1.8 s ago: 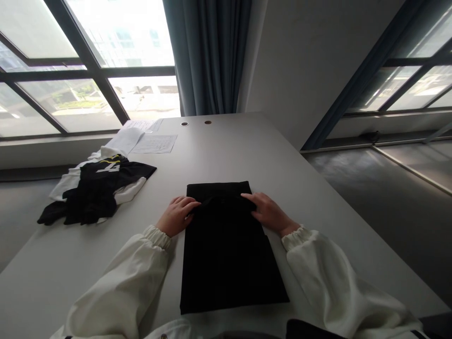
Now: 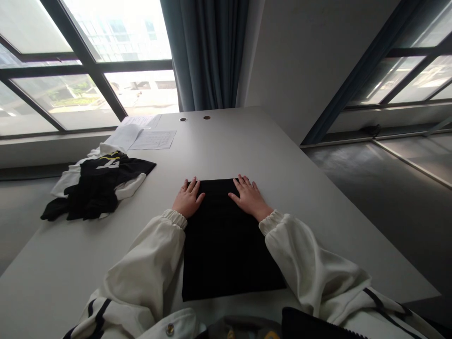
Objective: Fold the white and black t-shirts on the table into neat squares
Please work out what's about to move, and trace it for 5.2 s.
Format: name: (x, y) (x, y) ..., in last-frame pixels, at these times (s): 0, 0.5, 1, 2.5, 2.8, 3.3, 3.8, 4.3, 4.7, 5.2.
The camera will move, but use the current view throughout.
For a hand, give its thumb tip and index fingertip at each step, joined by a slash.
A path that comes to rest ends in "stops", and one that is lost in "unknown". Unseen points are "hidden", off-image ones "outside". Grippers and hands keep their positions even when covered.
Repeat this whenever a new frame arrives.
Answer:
plain black t-shirt: (226, 237) (226, 236) (226, 237) (225, 238) (223, 236) (224, 233) (220, 214) (228, 216) (222, 215) (221, 217)
left hand: (204, 194)/(200, 181) (197, 202)/(190, 188) (197, 224)/(202, 208) (186, 284)/(198, 278) (176, 273)/(184, 266) (178, 225)/(181, 218) (188, 192)/(187, 196) (206, 200)/(209, 191) (213, 198)/(215, 191) (195, 199)/(196, 197)
right hand: (228, 193)/(233, 180) (235, 193)/(236, 180) (251, 210)/(244, 205) (270, 273)/(258, 263) (279, 264)/(266, 253) (269, 218)/(261, 217) (250, 191)/(249, 196) (250, 194)/(252, 187) (229, 200)/(229, 190) (239, 196)/(239, 192)

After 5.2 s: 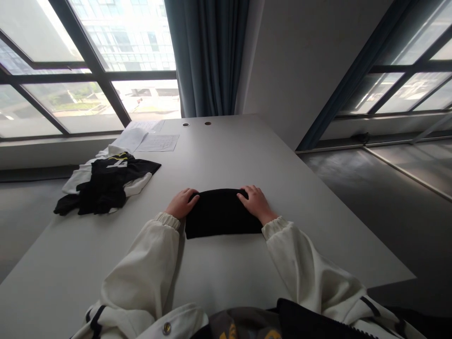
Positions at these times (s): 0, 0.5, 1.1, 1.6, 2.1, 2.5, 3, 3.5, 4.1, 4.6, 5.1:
plain black t-shirt: (222, 213) (222, 214) (221, 209) (225, 208) (221, 205) (222, 208) (220, 208) (221, 209) (221, 210) (221, 205) (218, 203)
left hand: (199, 196)/(199, 195) (197, 198)/(195, 195) (191, 189)/(190, 189) (215, 209)/(215, 197) (225, 218)/(226, 202) (214, 206)/(214, 194) (198, 197)/(194, 187) (190, 191)/(192, 189) (193, 198)/(191, 191) (191, 193)/(188, 189) (178, 216)/(192, 211)
right hand: (239, 194)/(239, 190) (242, 196)/(242, 183) (245, 191)/(242, 187) (246, 194)/(244, 187) (230, 207)/(228, 193) (229, 206)/(229, 192) (236, 199)/(243, 185) (243, 194)/(244, 182) (244, 195)/(240, 184) (248, 186)/(243, 180) (255, 208)/(239, 203)

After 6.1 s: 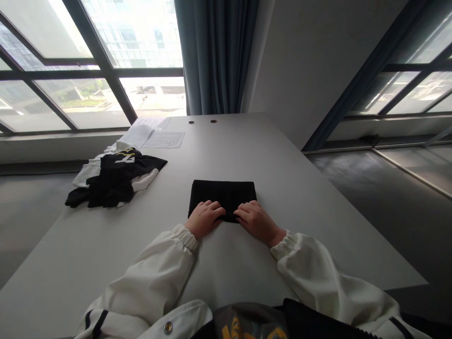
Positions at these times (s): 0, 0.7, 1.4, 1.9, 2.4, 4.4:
plain black t-shirt: (225, 199) (229, 202) (223, 201) (224, 202) (224, 202) (272, 145)
left hand: (221, 220)/(223, 216) (228, 201)/(227, 188) (209, 223)/(210, 205) (209, 224)/(210, 206) (207, 219)/(209, 205) (203, 217)/(203, 204)
right hand: (236, 217)/(234, 216) (239, 213)/(241, 215) (244, 208)/(243, 198) (250, 198)/(248, 193) (248, 204)/(245, 192) (280, 156)/(288, 151)

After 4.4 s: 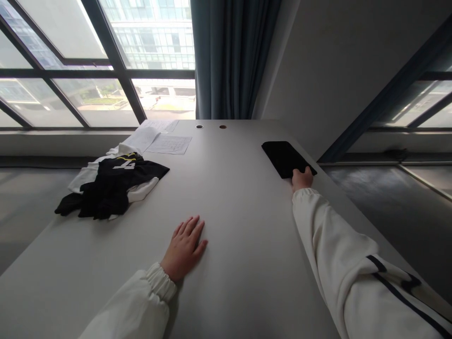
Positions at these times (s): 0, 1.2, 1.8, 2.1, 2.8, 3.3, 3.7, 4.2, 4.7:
plain black t-shirt: (287, 158) (295, 154) stops
left hand: (203, 240)/(204, 222) (202, 242)/(205, 223) (201, 242)/(206, 223) (200, 239)/(206, 222) (200, 234)/(205, 219) (207, 228)/(209, 213) (207, 229)/(210, 214) (165, 213)/(165, 203) (119, 206)/(101, 205)
right hand: (295, 172)/(305, 166) (289, 168)/(294, 162) (288, 172)/(295, 164) (283, 182)/(289, 173) (248, 228)/(243, 214) (238, 234)/(230, 220) stops

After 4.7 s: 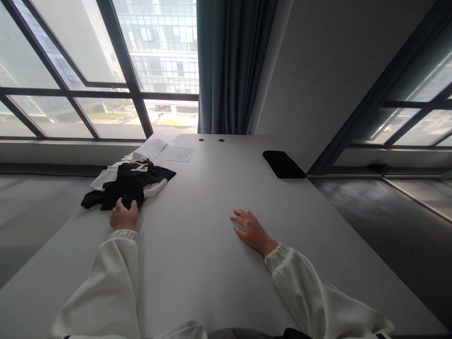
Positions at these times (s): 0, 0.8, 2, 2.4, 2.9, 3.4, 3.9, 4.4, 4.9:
black t-shirt with white and yellow print: (133, 183) (134, 184) (171, 206) (178, 207) (180, 207) (182, 207) (187, 207) stops
left hand: (135, 201)/(119, 200) (163, 194)/(157, 183) (190, 221)/(192, 220) (199, 226)/(202, 227) (203, 228)/(206, 219) (205, 231)/(207, 232) (207, 229)/(210, 220) stops
right hand: (236, 228)/(229, 218) (236, 228)/(230, 218) (222, 231)/(218, 225) (243, 212)/(240, 213) (235, 222)/(232, 216) (247, 211)/(246, 212) (248, 211)/(246, 207) (240, 216)/(236, 209) (246, 212)/(242, 208)

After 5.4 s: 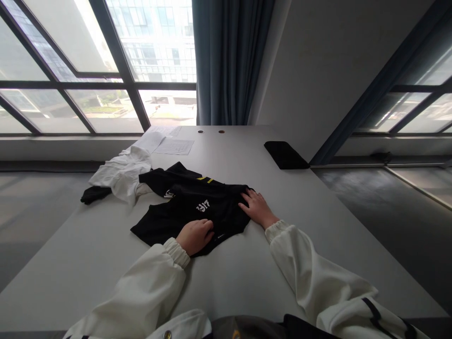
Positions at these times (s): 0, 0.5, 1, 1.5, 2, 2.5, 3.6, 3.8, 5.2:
black t-shirt with white and yellow print: (192, 202) (198, 203) (203, 201) (203, 201) (203, 202) (215, 201) (218, 198) (222, 196) (221, 201)
left hand: (211, 233)/(211, 233) (221, 237)/(227, 226) (207, 227)/(210, 213) (207, 225)/(211, 216) (225, 244)/(227, 240) (202, 217)/(212, 209) (197, 202)/(201, 201) (203, 210)/(204, 212) (190, 202)/(186, 208)
right hand: (240, 204)/(239, 194) (244, 190)/(245, 181) (252, 188)/(250, 185) (251, 212)/(245, 210) (259, 208)/(252, 206) (271, 195)/(264, 194) (250, 209)/(241, 205) (261, 201)/(250, 196) (249, 211)/(246, 211)

